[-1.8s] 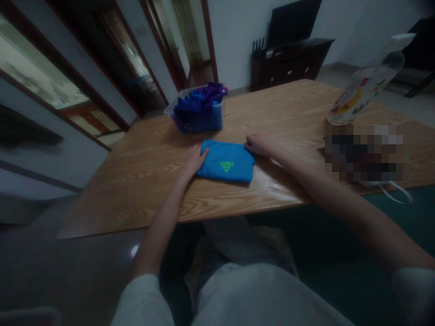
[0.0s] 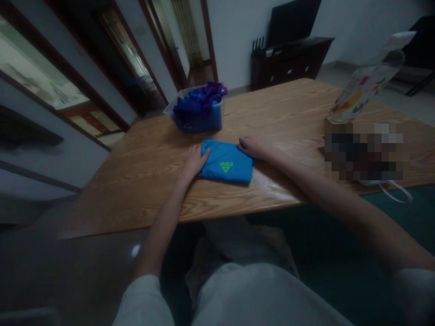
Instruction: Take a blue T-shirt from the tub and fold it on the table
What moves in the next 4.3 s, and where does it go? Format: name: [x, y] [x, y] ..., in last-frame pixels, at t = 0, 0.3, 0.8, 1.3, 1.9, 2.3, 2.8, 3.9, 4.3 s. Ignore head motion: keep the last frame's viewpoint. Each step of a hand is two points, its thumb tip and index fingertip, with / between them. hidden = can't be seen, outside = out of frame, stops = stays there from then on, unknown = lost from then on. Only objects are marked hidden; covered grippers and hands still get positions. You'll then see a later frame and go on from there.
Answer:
left hand: [209, 149]/[206, 149] [210, 148]/[207, 149] [217, 152]/[219, 148] [224, 158]/[230, 152] [205, 149]/[202, 149] stops
right hand: [236, 145]/[239, 145] [236, 146]/[239, 145] [237, 146]/[240, 145] [238, 146]/[239, 145] [236, 146]/[240, 145] [234, 144]/[240, 146] [223, 149]/[226, 147] [235, 146]/[240, 145] [226, 145]/[229, 148]

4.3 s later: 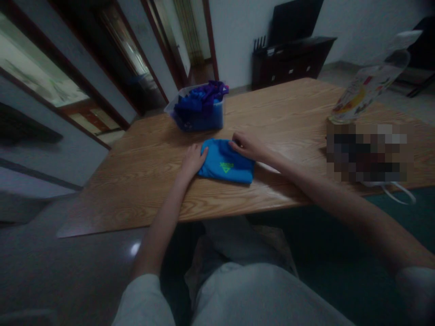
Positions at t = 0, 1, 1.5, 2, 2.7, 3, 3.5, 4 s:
blue T-shirt with green logo: [226, 161] [226, 161] [227, 160] [233, 165] [227, 161] [227, 161] [227, 161] [234, 166]
left hand: [207, 148]/[204, 148] [210, 149]/[207, 148] [213, 149]/[211, 147] [233, 163]/[234, 156] [209, 146]/[207, 146] [208, 147]/[206, 149] [212, 148]/[209, 148] [232, 165]/[239, 159]
right hand: [228, 144]/[231, 147] [239, 145]/[242, 146] stops

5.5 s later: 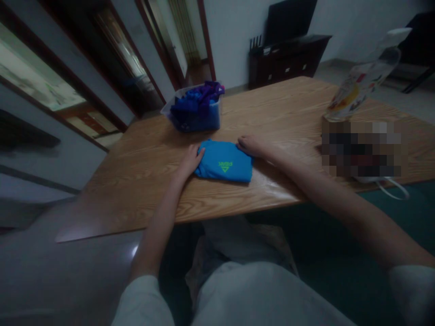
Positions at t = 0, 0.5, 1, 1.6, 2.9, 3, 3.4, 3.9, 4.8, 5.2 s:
left hand: [204, 148]/[204, 149] [205, 148]/[204, 149] [204, 149]/[205, 147] [205, 149]/[205, 148] [206, 148]/[206, 147] [205, 148]/[205, 147] [208, 149]/[206, 147] [211, 150]/[212, 145] [209, 147]/[210, 145] [207, 147]/[208, 147]
right hand: [236, 144]/[239, 145] [223, 148]/[225, 149] [215, 164]/[219, 162] [236, 145]/[239, 145] [232, 146]/[227, 142] [237, 145]/[232, 142] stops

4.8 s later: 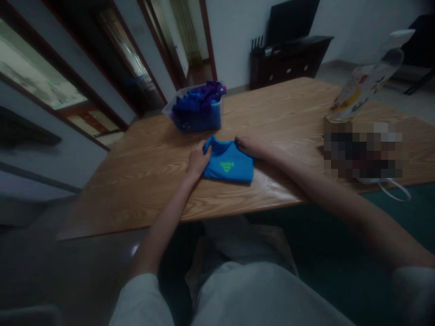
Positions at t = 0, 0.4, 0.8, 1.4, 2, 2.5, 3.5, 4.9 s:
left hand: [210, 147]/[211, 145] [208, 147]/[209, 147] [210, 147]/[210, 147] [229, 162]/[233, 157] [209, 147]/[204, 148] [213, 149]/[208, 142] [212, 148]/[213, 145] [213, 148]/[213, 144]
right hand: [237, 146]/[235, 144] [237, 146]/[235, 145] [237, 146]/[235, 145] [237, 146]/[235, 145] [237, 146]/[235, 145] [237, 146]/[235, 145] [215, 172]/[214, 170] [216, 169]/[216, 170]

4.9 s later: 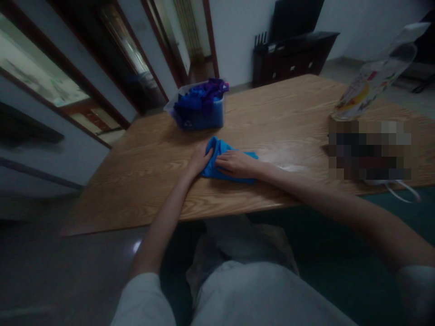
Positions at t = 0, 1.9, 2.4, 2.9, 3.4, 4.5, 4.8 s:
blue T-shirt with green logo: [224, 164] [233, 166] [226, 163] [227, 162] [233, 166] [226, 162] [226, 162]
left hand: [215, 146]/[215, 142] [234, 164]/[240, 158] [209, 147]/[208, 143] [211, 148]/[212, 142] [229, 162]/[236, 155] [210, 147]/[209, 143] [210, 147]/[210, 144]
right hand: [218, 168]/[218, 168] [237, 151]/[234, 151] [234, 147]/[235, 147] [234, 147]/[234, 147] [237, 151]/[232, 146] [234, 147]/[234, 147] [234, 144]/[233, 144]

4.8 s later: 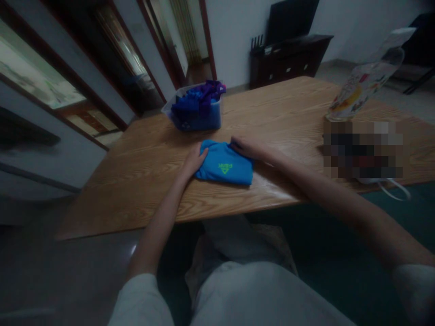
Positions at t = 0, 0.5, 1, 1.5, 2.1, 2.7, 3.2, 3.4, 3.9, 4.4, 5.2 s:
left hand: [208, 148]/[208, 145] [207, 148]/[210, 146] [208, 148]/[206, 144] [208, 148]/[207, 145] [209, 146]/[208, 145] [211, 148]/[206, 139] [211, 148]/[209, 143] [210, 149]/[210, 143] [232, 164]/[239, 159] [209, 148]/[209, 145] [211, 149]/[212, 143]
right hand: [232, 145]/[231, 145] [213, 171]/[213, 171] [231, 140]/[230, 139] [237, 141]/[237, 141] [222, 153]/[222, 152] [237, 143]/[235, 140] [237, 144]/[236, 144] stops

